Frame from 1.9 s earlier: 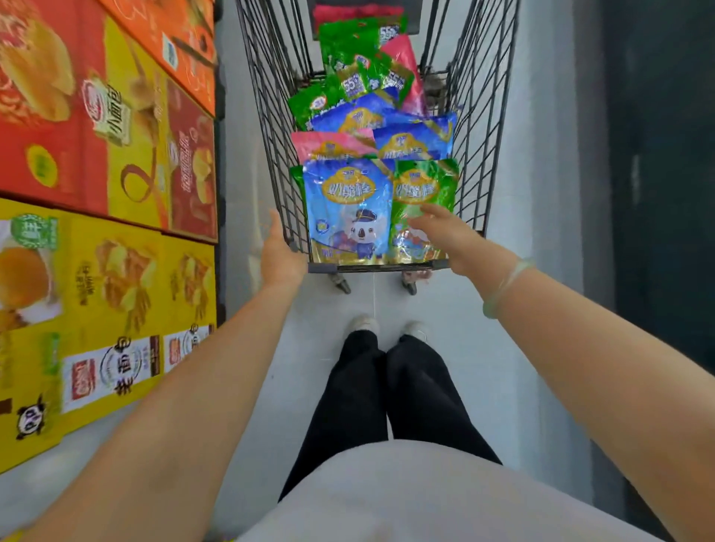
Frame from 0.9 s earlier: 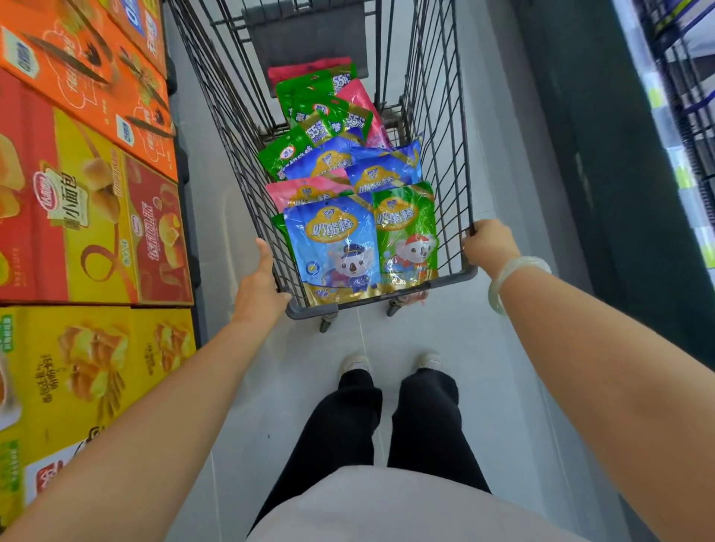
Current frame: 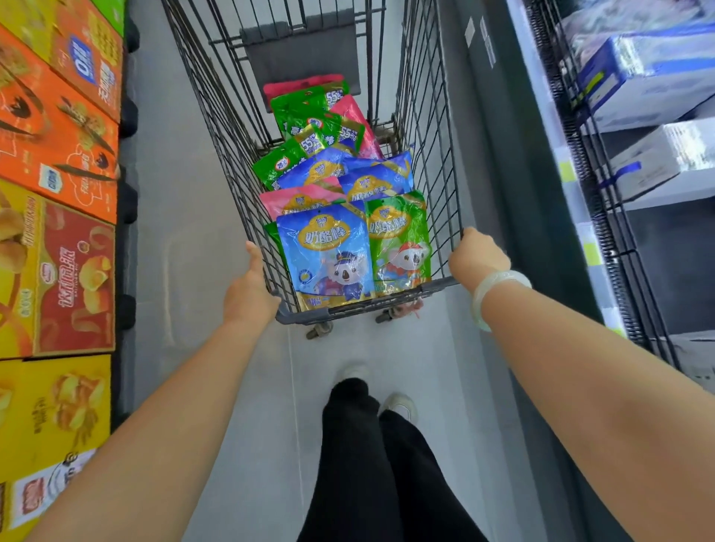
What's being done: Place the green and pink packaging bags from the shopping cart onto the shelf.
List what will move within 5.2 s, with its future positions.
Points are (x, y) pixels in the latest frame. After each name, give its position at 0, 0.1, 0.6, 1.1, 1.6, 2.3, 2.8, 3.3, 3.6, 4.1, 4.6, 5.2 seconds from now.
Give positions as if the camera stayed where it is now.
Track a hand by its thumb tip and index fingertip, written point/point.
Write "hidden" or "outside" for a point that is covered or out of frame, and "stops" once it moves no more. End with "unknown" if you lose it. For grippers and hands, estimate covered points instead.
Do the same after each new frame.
wire shopping cart: (330, 151) (343, 140) (424, 112) (469, 92) (474, 57) stops
green cheese stick bag: (289, 160) (289, 160) (289, 160) (289, 160) (289, 160) (429, 109) (464, 48) (441, 100) (453, 79) outside outside outside
green cheese stick bag: (332, 131) (332, 131) (332, 131) (332, 131) (332, 131) (332, 131) (486, 50) (534, 6) outside outside hidden outside
left hand: (273, 297)/(246, 239) (294, 289)/(268, 231) (382, 247)/(370, 201) (424, 228)/(413, 183) (446, 146)/(444, 101) (413, 106)/(410, 108) (462, 33)/(464, 30) (422, 97)/(413, 102) (427, 75)/(423, 82) outside outside outside
right hand: (469, 253)/(466, 244) (484, 247)/(483, 237) (569, 209)/(557, 212) (612, 196)/(605, 202) (574, 117)/(605, 73) (506, 78)/(502, 66) (488, 58)/(484, 54) (534, 44)/(529, 56) (552, 33)/(544, 48) outside outside outside

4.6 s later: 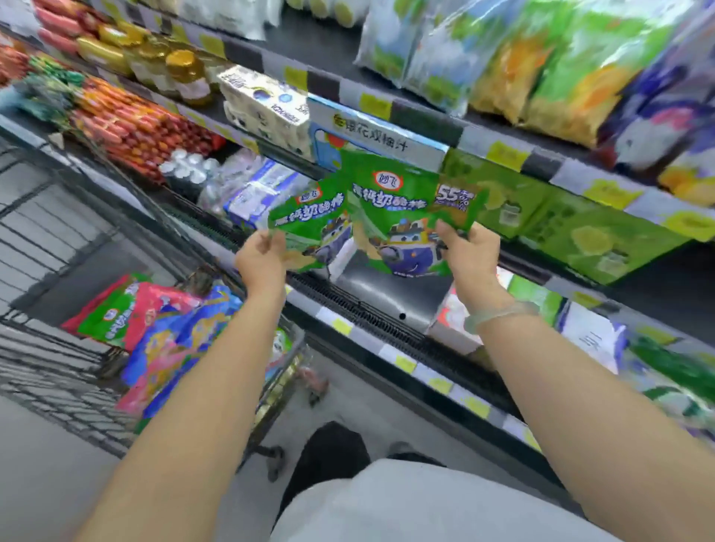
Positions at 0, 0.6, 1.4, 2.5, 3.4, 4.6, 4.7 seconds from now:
green cheese stick bag: (313, 224) (510, 277) (631, 266) (609, 255) hidden hidden hidden
green cheese stick bag: (408, 218) (704, 351) outside outside outside stops
left hand: (280, 235)/(284, 241) (519, 281)/(532, 284) (700, 297)/outside (678, 290)/(651, 298) (555, 308)/(542, 295) (128, 351)/(124, 350) (127, 348)/(123, 349)
right hand: (436, 225)/(434, 222) outside outside outside/(709, 325) (600, 309)/(588, 303) (174, 274)/(167, 273) (170, 274)/(162, 272)

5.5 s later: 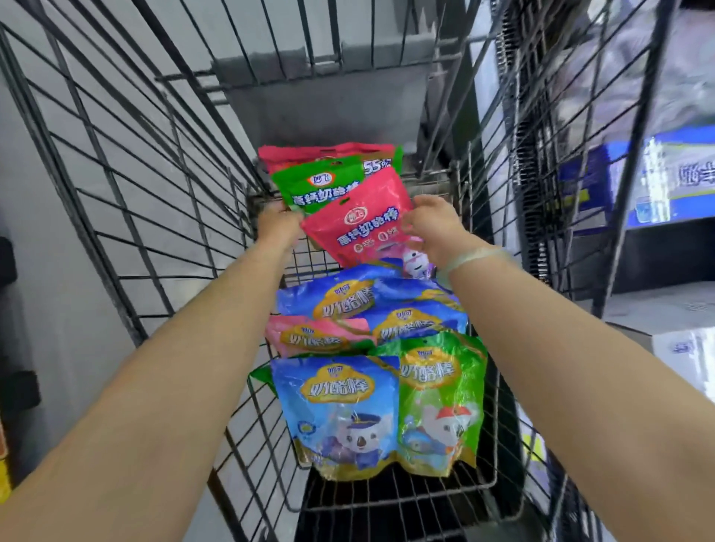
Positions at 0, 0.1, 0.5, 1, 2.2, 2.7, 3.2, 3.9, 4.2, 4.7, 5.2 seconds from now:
green cheese stick bag: (327, 184) (327, 184) (343, 196) (319, 225) outside outside outside outside outside hidden hidden
pink cheese stick bag: (366, 224) (365, 223) (360, 242) (445, 258) hidden outside outside outside outside outside outside
left hand: (305, 218)/(307, 213) (303, 213)/(303, 216) (304, 214)/(306, 211) (252, 226)/(268, 228) outside outside outside outside outside outside outside
right hand: (402, 223)/(403, 206) (399, 225)/(405, 203) (397, 230)/(397, 235) (498, 246)/(483, 263) unknown

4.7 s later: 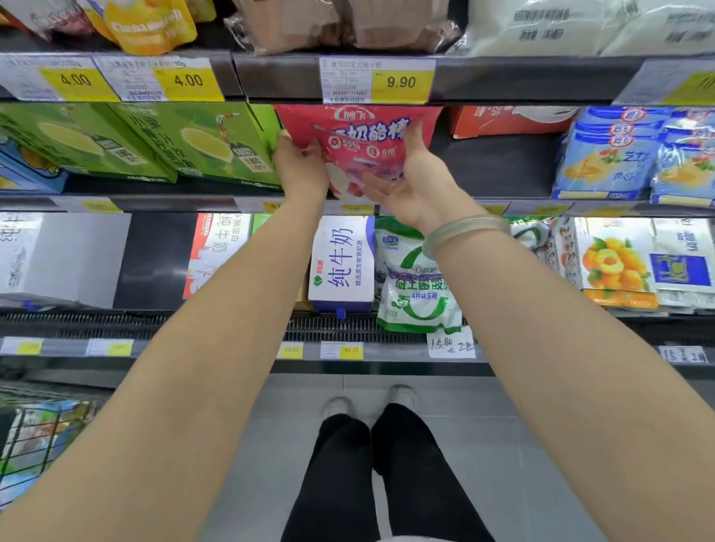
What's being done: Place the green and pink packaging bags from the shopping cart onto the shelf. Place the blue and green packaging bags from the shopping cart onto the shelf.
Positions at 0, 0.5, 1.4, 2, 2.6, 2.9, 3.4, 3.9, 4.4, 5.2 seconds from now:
pink cheese stick bag: (357, 148) (343, 146) stops
left hand: (313, 146)/(314, 137) (314, 157)/(297, 169) (187, 276)/(178, 253) outside outside outside outside outside outside outside
right hand: (405, 117)/(379, 145) (373, 152)/(364, 165) (212, 244)/(207, 232) outside outside outside outside outside outside outside

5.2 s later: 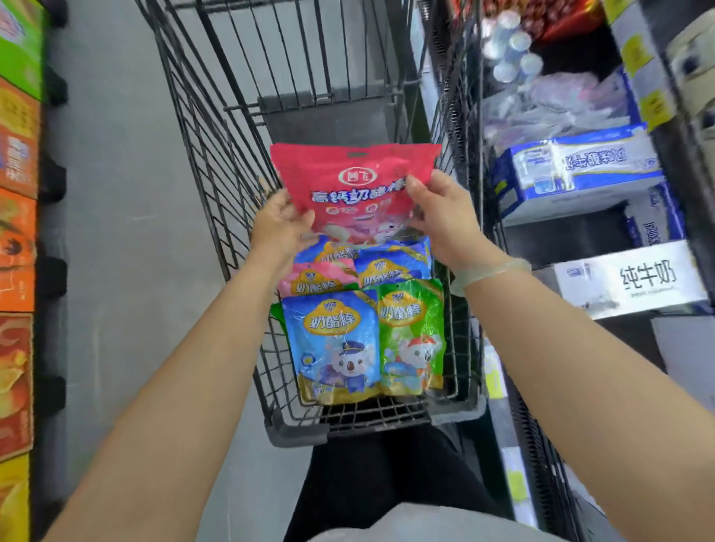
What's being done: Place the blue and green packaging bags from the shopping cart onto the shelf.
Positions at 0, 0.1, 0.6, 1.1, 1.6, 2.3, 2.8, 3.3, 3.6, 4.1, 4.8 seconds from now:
wire shopping cart: (335, 212) (335, 212) (335, 212) (335, 212) (335, 212) (335, 212) (335, 212) (335, 212) (332, 222) (352, 243) (361, 350)
pink cheese stick bag: (357, 192) (372, 200) (527, 445) outside hidden outside outside outside hidden hidden hidden
left hand: (315, 216)/(315, 194) (323, 230)/(326, 217) (429, 377)/(440, 367) outside outside outside outside outside (374, 464)/(365, 425) (296, 454)/(305, 430) outside
right hand: (407, 184)/(400, 182) (423, 195)/(417, 196) (575, 440)/(574, 416) outside outside outside outside outside (455, 471)/(465, 436) (376, 460)/(389, 412) outside

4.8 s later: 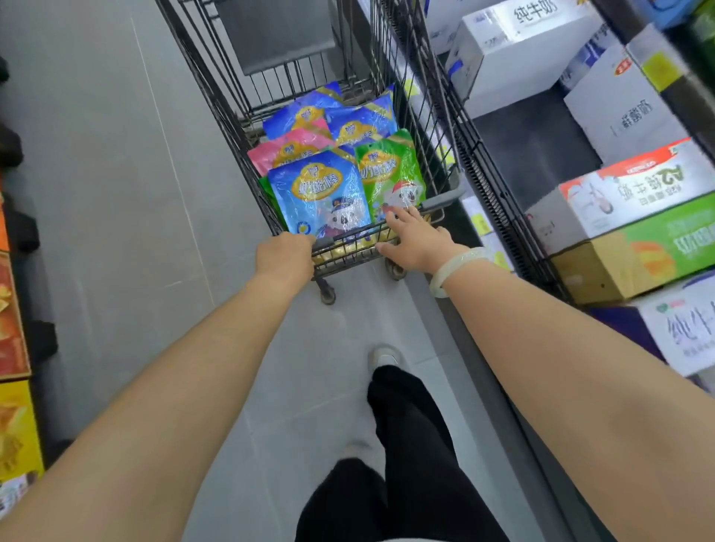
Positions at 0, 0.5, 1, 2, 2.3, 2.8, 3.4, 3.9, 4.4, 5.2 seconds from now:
wire shopping cart: (318, 117) (358, 237) (405, 377) outside outside outside outside outside stops
light blue koala bag: (322, 199) (322, 199) (322, 199) (322, 199) (322, 199) (322, 199) (322, 199) outside outside outside
left hand: (299, 257)/(310, 247) (340, 411)/(349, 400) outside outside outside outside outside outside outside outside
right hand: (378, 242)/(385, 211) (428, 423)/(443, 368) outside outside outside outside outside outside outside outside

